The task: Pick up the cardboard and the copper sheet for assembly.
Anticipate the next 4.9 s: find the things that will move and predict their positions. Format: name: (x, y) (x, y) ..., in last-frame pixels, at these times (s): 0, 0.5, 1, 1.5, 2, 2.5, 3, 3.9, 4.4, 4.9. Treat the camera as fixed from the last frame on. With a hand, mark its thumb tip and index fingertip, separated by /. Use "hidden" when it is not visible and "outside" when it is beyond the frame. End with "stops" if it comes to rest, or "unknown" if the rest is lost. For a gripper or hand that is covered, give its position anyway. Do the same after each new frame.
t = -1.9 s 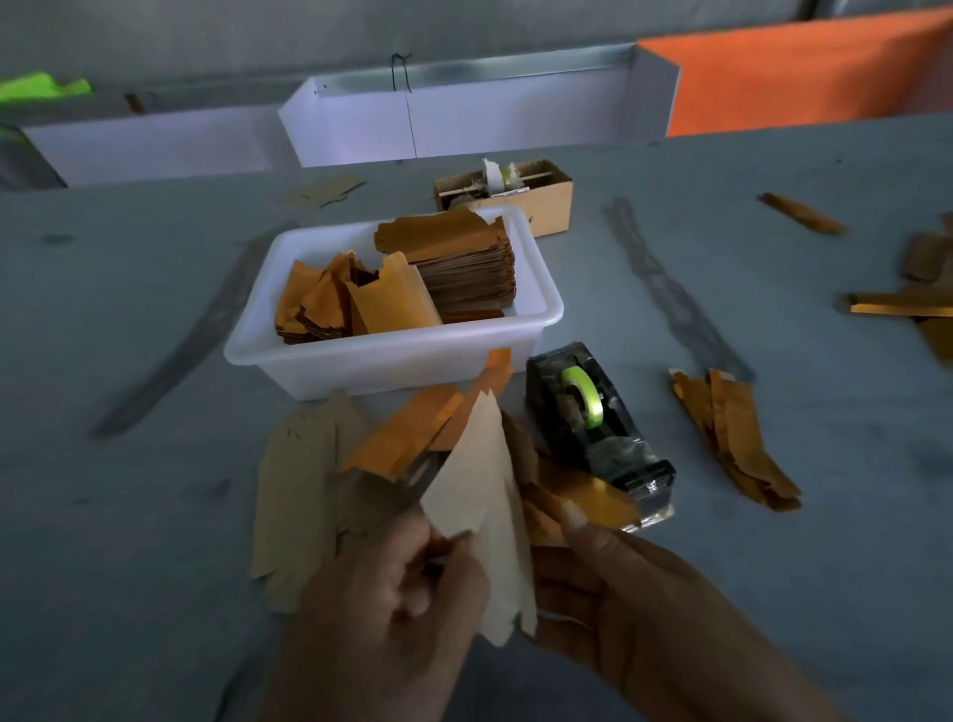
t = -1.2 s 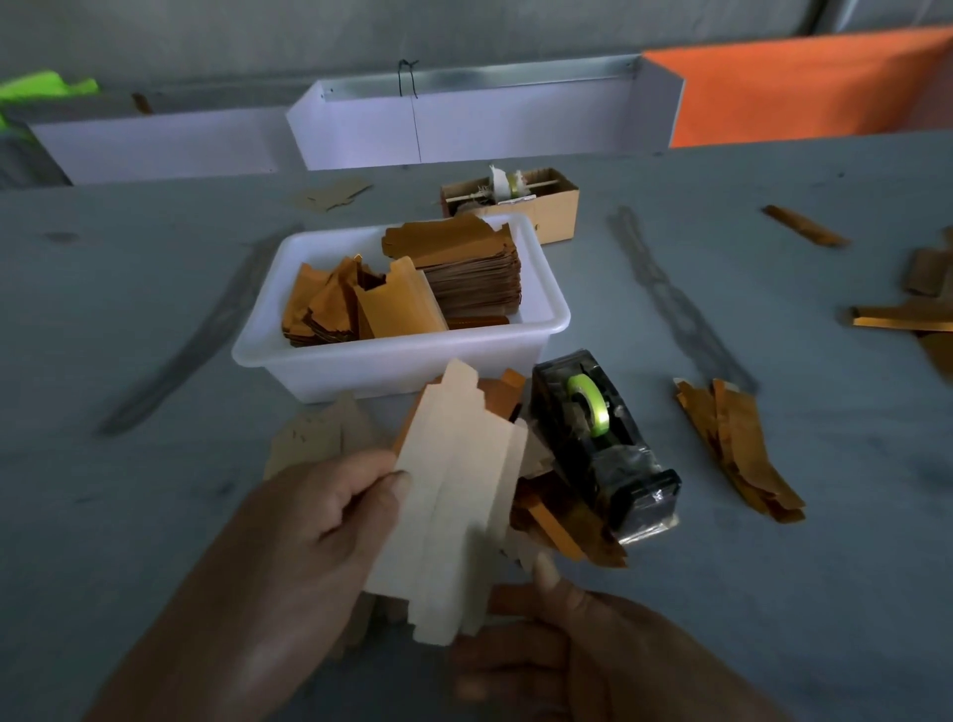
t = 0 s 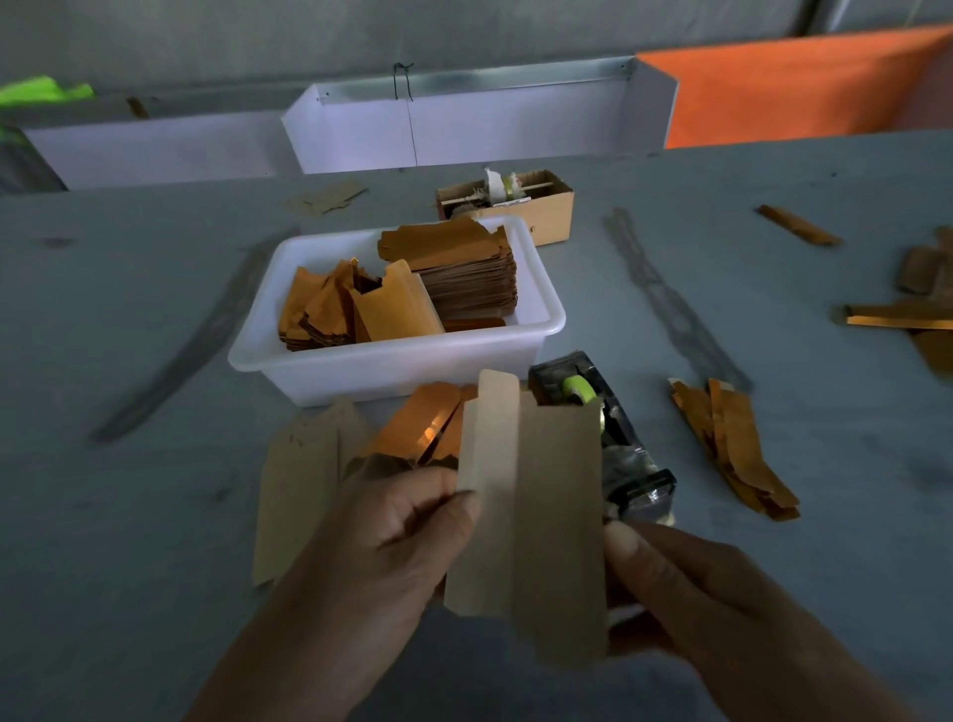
copper-faced cardboard box blank: (533, 514) (551, 503) (552, 506) (587, 507) (565, 515) (552, 495) (563, 559) (590, 553) (605, 556) (515, 508)
left hand: (495, 488)/(484, 534) (501, 490)/(503, 514) (506, 488)/(535, 505) (548, 488)/(542, 375) (529, 454)/(507, 398) (548, 498)/(546, 455) (554, 543)/(575, 494) (594, 567)/(590, 548) (617, 573)/(596, 560) (522, 510)/(527, 506)
right hand: (603, 552)/(530, 559) (574, 554)/(574, 460) (601, 551)/(582, 571) (568, 537)/(564, 495) (650, 495)/(652, 475) (649, 470)/(582, 509) (569, 555)/(564, 516) (596, 558)/(617, 548) (593, 545)/(589, 502) (676, 434)/(663, 421)

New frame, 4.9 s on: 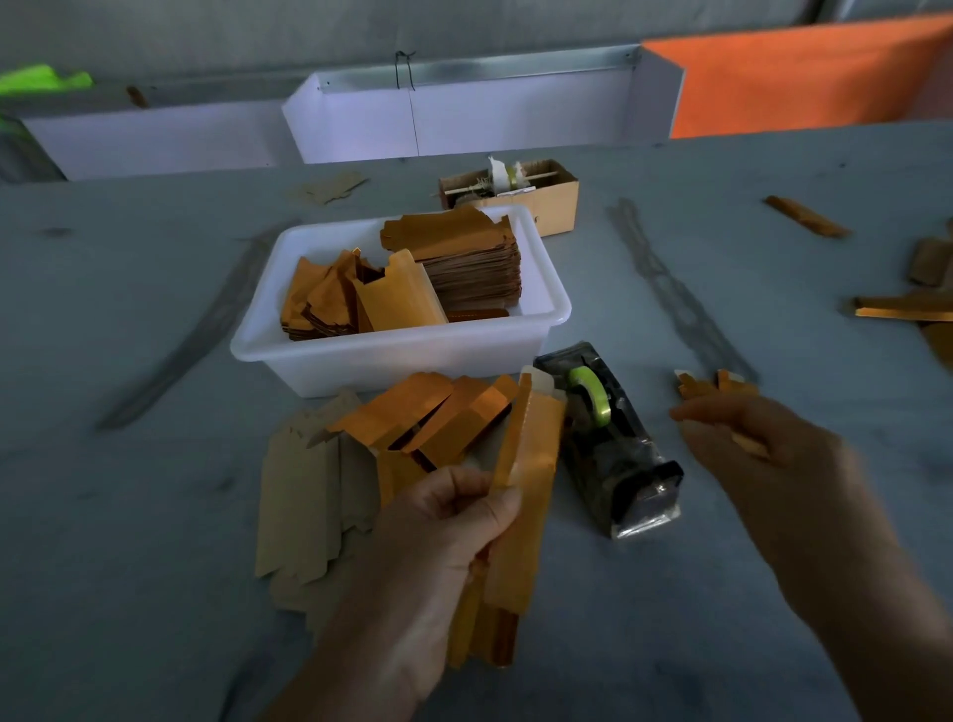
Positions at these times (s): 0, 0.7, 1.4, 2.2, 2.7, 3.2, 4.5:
copper-faced cardboard box blank: (521, 499) (579, 498) (646, 490) (655, 488) (641, 492) (627, 487) (631, 505)
left hand: (528, 501)/(533, 497) (575, 498)/(580, 506) (643, 497)/(637, 507) (650, 490)/(648, 497) (631, 490)/(626, 492) (629, 500)/(609, 513) (634, 491)/(633, 502)
right hand: (684, 426)/(671, 412) (640, 433)/(638, 436) (665, 510)/(670, 530) (738, 497)/(726, 494) (697, 495)/(687, 481) (601, 510)/(584, 494) (656, 517)/(605, 476)

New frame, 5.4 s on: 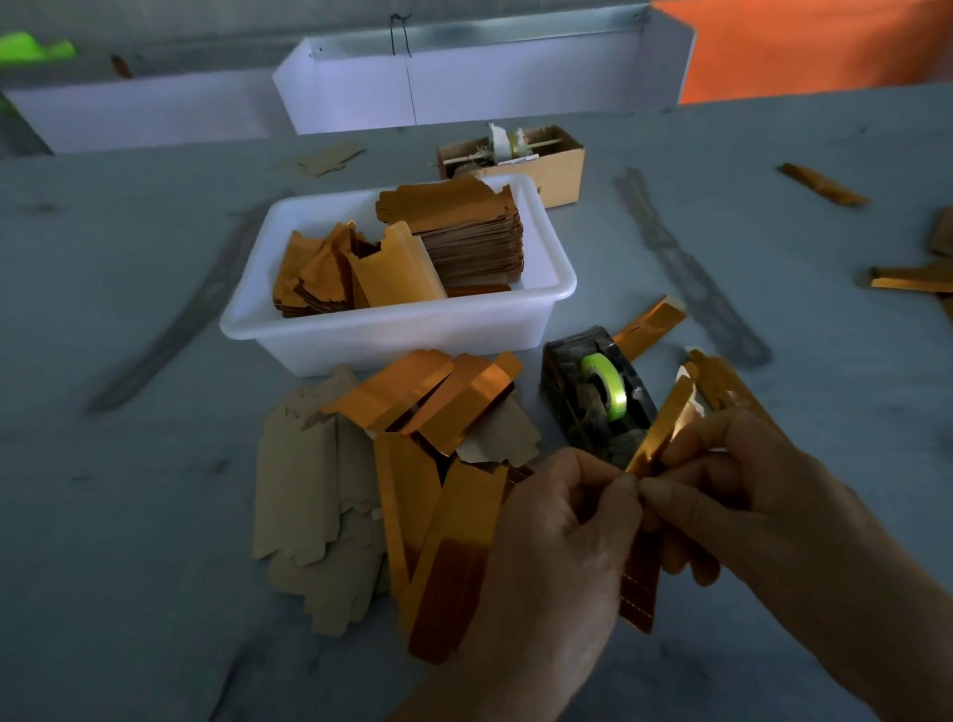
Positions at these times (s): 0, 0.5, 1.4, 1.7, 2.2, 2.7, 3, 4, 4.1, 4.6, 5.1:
copper-faced cardboard box blank: (652, 476) (675, 414) (662, 481) (660, 491) (647, 514) (652, 532) (643, 522) (636, 336) stops
copper-faced cardboard box blank: (453, 558) (453, 558) (453, 558) (453, 558) (453, 558) (453, 558) (453, 558) (453, 558) (537, 593) (520, 590) (522, 586)
creased copper sheet: (405, 500) (405, 500) (405, 500) (405, 500) (405, 500) (405, 500) (405, 500) (436, 509) (456, 523) (468, 510) (455, 495)
left hand: (636, 468)/(655, 498) (664, 443)/(659, 467) (633, 462)/(643, 492) (660, 462)/(645, 489) (636, 470)/(627, 503) (634, 471)/(635, 532) (613, 457)/(622, 540) (494, 528)/(413, 488) (525, 567)/(436, 501) (528, 539)/(470, 498) (537, 541)/(499, 518)
right hand: (632, 484)/(655, 468) (642, 501)/(629, 493) (651, 501)/(614, 476) (632, 480)/(613, 482) (639, 501)/(614, 514) (637, 509)/(607, 509) (649, 520)/(604, 505) (749, 430)/(737, 421) (709, 480)/(670, 465) (522, 639)/(524, 588) (509, 579)/(515, 505)

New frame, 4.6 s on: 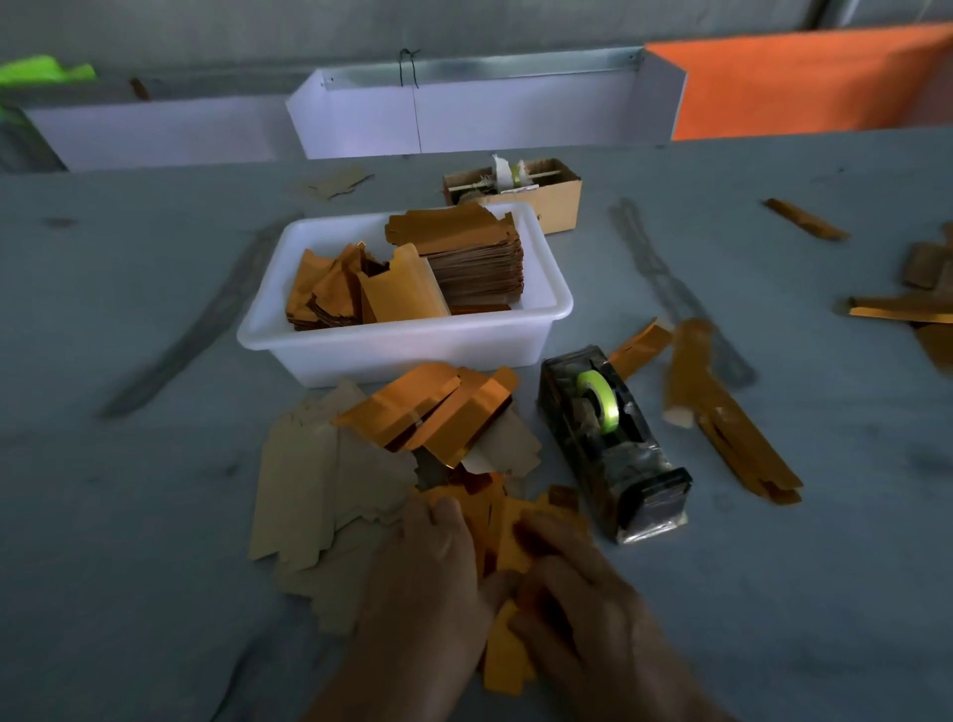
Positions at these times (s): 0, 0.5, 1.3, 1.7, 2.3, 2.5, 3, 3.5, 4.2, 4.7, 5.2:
copper-faced cardboard box blank: (518, 588) (520, 584) (526, 490) (566, 474) (500, 492) (490, 528) (451, 503) (505, 515) (525, 506) (533, 514) (543, 518)
creased copper sheet: (469, 514) (457, 500) (469, 392) (489, 416) (544, 428) (546, 494) (573, 494) (577, 538) (582, 574) (582, 578) (511, 544)
left hand: (525, 545)/(471, 505) (533, 547)/(498, 525) (512, 477)/(494, 488) (473, 459)/(480, 460) (503, 506)/(511, 452) (497, 523)/(516, 478) (471, 507)/(486, 473) (505, 482)/(517, 461) (511, 461)/(520, 480) (568, 490)/(564, 453) (571, 510)/(577, 468)
right hand: (518, 643)/(521, 592) (506, 583)/(513, 511) (580, 528)/(548, 493) (588, 530)/(591, 511) (518, 566)/(516, 474) (555, 508)/(533, 438) (606, 475)/(595, 421) (539, 520)/(551, 491) (552, 517)/(543, 503) (565, 543)/(543, 516) (600, 584)/(553, 525)

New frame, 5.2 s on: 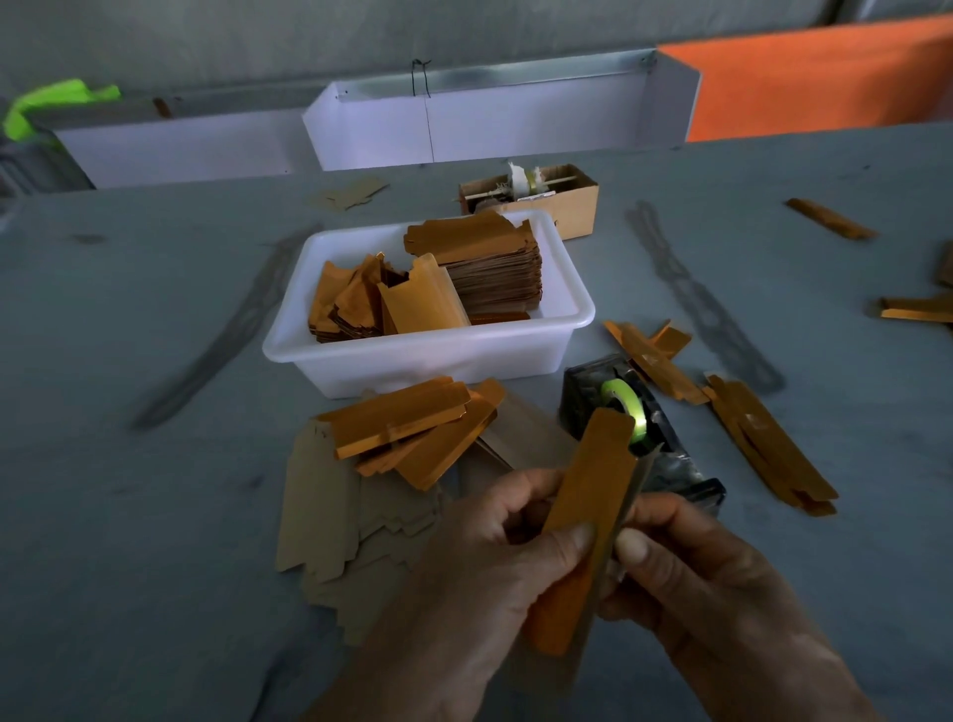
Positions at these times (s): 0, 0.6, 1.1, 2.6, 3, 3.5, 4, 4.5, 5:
copper-faced cardboard box blank: (584, 536) (617, 527) (617, 542) (586, 515) (607, 516) (691, 528) (697, 529) (670, 530) (679, 535)
creased copper sheet: (560, 572) (498, 548) stops
left hand: (605, 524)/(607, 480) (662, 601)/(645, 508) (647, 549)/(632, 536) (604, 536)/(601, 513) (630, 537)/(622, 512) (697, 541)/(707, 511) (707, 536)/(703, 504) (695, 530)/(712, 531) (701, 533)/(717, 544)
right hand: (644, 604)/(586, 539) (630, 549)/(621, 531) (636, 554)/(621, 539) (673, 448)/(670, 455) (718, 491)/(718, 511) (699, 518)/(694, 537) (740, 518)/(732, 530) (737, 543)/(685, 461) (678, 531)/(715, 494)

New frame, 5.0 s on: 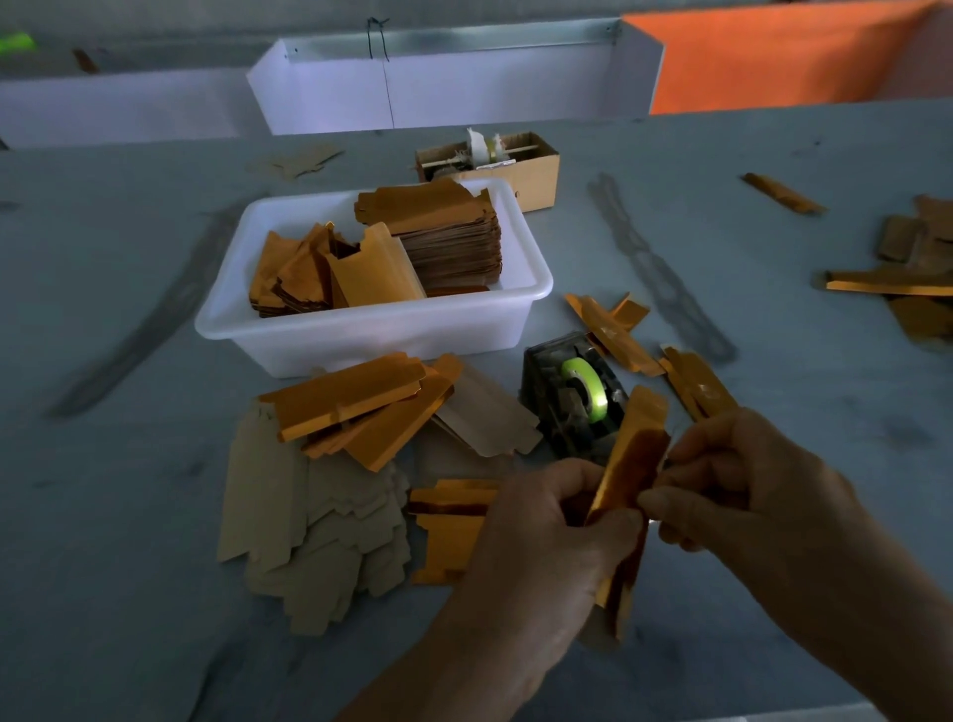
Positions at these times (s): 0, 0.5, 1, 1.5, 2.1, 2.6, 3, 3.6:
copper-faced cardboard box blank: (628, 506) (612, 502) (601, 514) (617, 524) (616, 532) (607, 482) (619, 510) (614, 516)
left hand: (650, 503)/(665, 513) (630, 505)/(636, 510) (624, 505)/(632, 521) (620, 496)/(633, 532) (617, 500)/(641, 538) (601, 479)/(619, 510) (641, 495)/(642, 532) (645, 522)/(637, 539)
right hand: (628, 501)/(664, 464) (603, 509)/(639, 472) (613, 521)/(623, 490) (642, 550)/(618, 504) (634, 559)/(605, 520) (632, 554)/(628, 538) (628, 555)/(641, 522) (636, 525)/(605, 507)

